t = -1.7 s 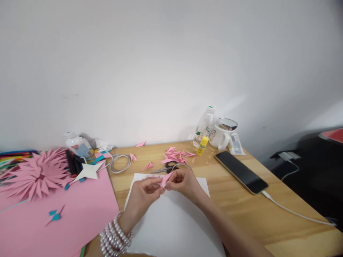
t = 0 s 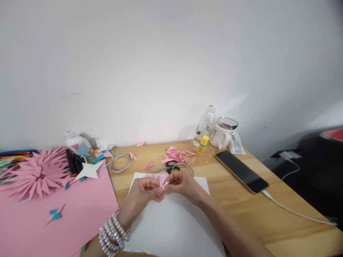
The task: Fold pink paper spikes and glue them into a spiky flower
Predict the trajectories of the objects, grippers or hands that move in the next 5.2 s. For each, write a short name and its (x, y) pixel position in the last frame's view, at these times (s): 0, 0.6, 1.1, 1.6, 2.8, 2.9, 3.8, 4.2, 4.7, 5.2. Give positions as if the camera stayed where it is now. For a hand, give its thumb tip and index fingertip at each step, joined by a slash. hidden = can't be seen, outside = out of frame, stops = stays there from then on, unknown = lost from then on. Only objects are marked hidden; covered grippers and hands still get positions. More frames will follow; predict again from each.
white tape roll: (183, 171) (183, 171) (183, 171) (183, 171) (183, 171) (183, 171) (167, 170) (167, 172) stops
folded pink paper spike: (163, 181) (164, 183) (169, 199) (170, 202) (170, 200) (169, 200) (174, 193) stops
left hand: (165, 189)/(162, 189) (168, 189)/(164, 190) (159, 194)/(167, 195) (159, 196)/(168, 197) (160, 199)/(167, 194) (161, 195)/(166, 191) (157, 180)/(156, 167) (160, 184)/(157, 184) (160, 185)/(157, 183) (154, 179)/(154, 185)
right hand: (164, 189)/(167, 186) (164, 185)/(166, 190) (168, 190)/(168, 190) (166, 191)/(167, 191) (164, 191)/(163, 189) (164, 189)/(161, 186) (169, 184)/(171, 185) (166, 191)/(168, 194) (168, 194)/(170, 196) (167, 187)/(166, 194)

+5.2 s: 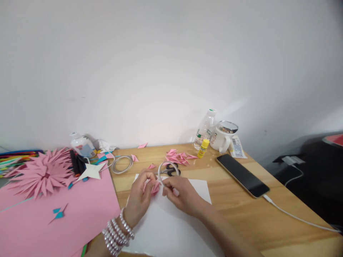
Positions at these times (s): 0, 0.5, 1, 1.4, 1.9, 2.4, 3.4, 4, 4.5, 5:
white tape roll: (168, 174) (169, 173) (172, 177) (123, 163) stops
folded pink paper spike: hidden hidden hidden hidden hidden hidden (169, 165) (156, 175) (162, 181) (163, 182)
left hand: (155, 180)/(155, 186) (157, 183)/(155, 178) (162, 186)/(163, 190) (154, 181)/(152, 183) (156, 179)/(157, 177) (161, 182)/(155, 162) (160, 180)/(162, 173) (159, 178)/(161, 176) (163, 182)/(165, 185) (165, 184)/(165, 190)
right hand: (168, 188)/(167, 195) (167, 184)/(166, 188) (173, 184)/(177, 194) (187, 163)/(190, 173) (169, 179)/(169, 174) (176, 169)/(178, 176) (173, 169)/(179, 158) (167, 176)/(167, 183) (165, 188)/(167, 192) (166, 187)/(170, 192)

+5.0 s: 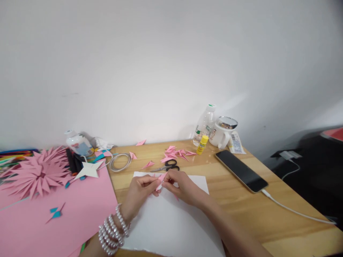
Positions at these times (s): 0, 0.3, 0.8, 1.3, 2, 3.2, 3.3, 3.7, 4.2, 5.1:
white tape roll: (120, 161) (120, 161) (120, 161) (120, 161) (120, 161) (120, 161) (120, 161) (120, 161) (120, 160) (128, 152)
thin tape ring: (120, 163) (120, 163) (120, 163) (120, 163) (120, 163) (120, 163) (120, 163) (120, 163) (120, 163) (127, 154)
folded pink paper spike: (161, 180) (161, 180) (162, 180) (163, 179) (162, 182) (168, 202) (167, 202) (167, 201) (171, 168) (157, 206)
left hand: (163, 181)/(164, 187) (163, 182)/(165, 184) (162, 182)/(165, 186) (164, 187)/(167, 183) (163, 185)/(162, 186) (159, 197)/(167, 198) (158, 198)/(167, 198) (159, 198)/(167, 198) (128, 168)/(134, 161) (132, 165)/(136, 163)
right hand: (165, 184)/(169, 189) (165, 183)/(169, 189) (165, 182)/(170, 187) (167, 180)/(172, 186) (163, 179)/(167, 190) (163, 190)/(169, 191) (163, 187)/(168, 188) (166, 179)/(162, 181) (177, 163)/(176, 164) (164, 185)/(159, 187)

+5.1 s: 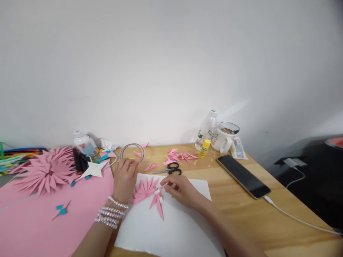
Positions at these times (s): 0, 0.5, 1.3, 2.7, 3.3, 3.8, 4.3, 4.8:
white tape roll: (132, 153) (144, 156) (139, 156) (161, 170) (165, 173) (164, 175) (167, 170) (167, 172)
thin tape ring: (132, 155) (144, 158) (139, 157) (122, 165) stops
left hand: (136, 166)/(139, 164) (146, 173)/(151, 169) (142, 171)/(147, 167) (162, 184)/(164, 193) (162, 184)/(166, 190) (154, 178)/(162, 174) (158, 181)/(159, 177) (156, 180)/(158, 177)
right hand: (166, 186)/(161, 188) (166, 182)/(164, 187) (166, 184)/(164, 189) (172, 176)/(170, 160) (173, 174)/(170, 164) (168, 181)/(165, 175) (165, 186)/(163, 187) (165, 188)/(161, 190)

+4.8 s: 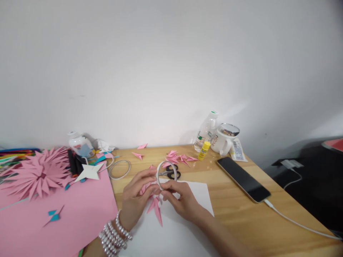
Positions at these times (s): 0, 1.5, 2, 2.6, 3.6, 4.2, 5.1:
white tape roll: (167, 176) (168, 173) (165, 174) (177, 168) (179, 176) stops
left hand: (155, 185)/(157, 181) (155, 185)/(157, 190) (156, 186)/(157, 193) (145, 171)/(143, 174) (144, 174)/(145, 169) (140, 167)/(138, 157) unknown
right hand: (164, 192)/(160, 195) (169, 185)/(165, 188) (168, 184)/(167, 189) (177, 173)/(175, 176) (168, 180)/(167, 180) (169, 178)/(169, 175) (168, 178)/(169, 171)

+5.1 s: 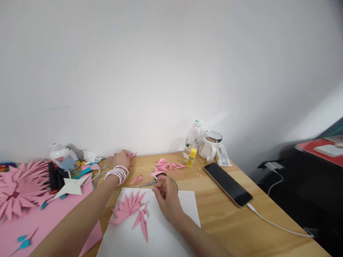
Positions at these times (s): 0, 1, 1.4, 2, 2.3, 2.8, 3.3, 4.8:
folded pink paper spike: hidden (147, 178) (152, 193) (145, 190) (145, 195) (147, 196) (148, 197) (146, 202)
right hand: (156, 189)/(157, 182) (158, 186)/(164, 176) (156, 191)/(164, 176) (153, 196)/(155, 202) (152, 199)/(154, 203) (149, 203)/(155, 205) (150, 202)/(156, 204) (148, 203)/(151, 212)

